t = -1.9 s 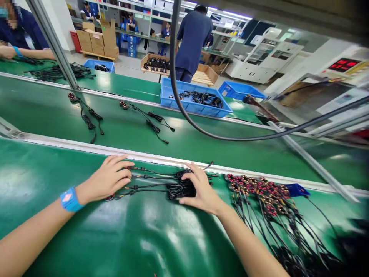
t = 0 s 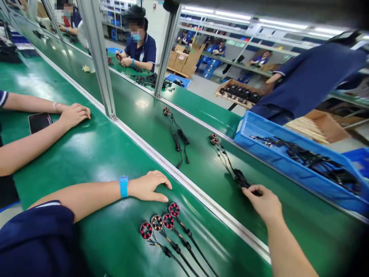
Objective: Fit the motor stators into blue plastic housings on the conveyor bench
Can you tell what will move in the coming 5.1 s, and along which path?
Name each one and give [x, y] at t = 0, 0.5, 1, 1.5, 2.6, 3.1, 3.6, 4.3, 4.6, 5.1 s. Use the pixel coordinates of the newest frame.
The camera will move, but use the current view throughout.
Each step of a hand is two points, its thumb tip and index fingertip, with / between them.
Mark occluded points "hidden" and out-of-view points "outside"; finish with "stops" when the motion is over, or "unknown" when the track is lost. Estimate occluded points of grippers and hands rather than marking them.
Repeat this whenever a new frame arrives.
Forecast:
pair of stators with black cables: [232, 168] [273, 215] [281, 257] [289, 272] [222, 253] [226, 258] stops
pair of stators with black cables: [178, 137] [178, 137] [178, 137] [178, 137] [178, 137] [210, 153] [229, 174] [280, 228] [301, 258] [249, 246]
left hand: [168, 202]/[171, 190] [201, 201]/[202, 192] [240, 195]/[242, 189] [249, 199]/[252, 194] [175, 215]/[174, 209] [173, 180]/[173, 170] [172, 182]/[173, 172] [220, 172]/[224, 163] [227, 180]/[229, 174] [193, 197]/[193, 187]
right hand: [242, 187]/[249, 191] [275, 241]/[283, 247] outside outside outside [217, 173]/[221, 168] unknown

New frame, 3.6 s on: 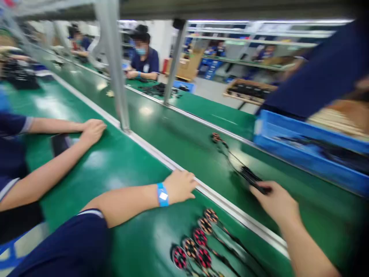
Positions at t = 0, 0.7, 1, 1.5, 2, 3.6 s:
pair of stators with black cables: [254, 186] [303, 241] [337, 275] [280, 266] [259, 248] hidden
left hand: [194, 198]/[194, 186] [246, 183]/[250, 172] [256, 193]/[257, 184] [222, 216]/[219, 204] [226, 207]/[221, 206] unknown

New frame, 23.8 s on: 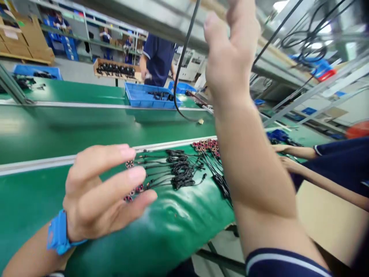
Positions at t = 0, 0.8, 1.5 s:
red stator with black cable: [164, 184] [148, 208] [153, 218]
right hand: [200, 69]/[191, 59] [139, 220]/[134, 207] [150, 216]/[136, 211]

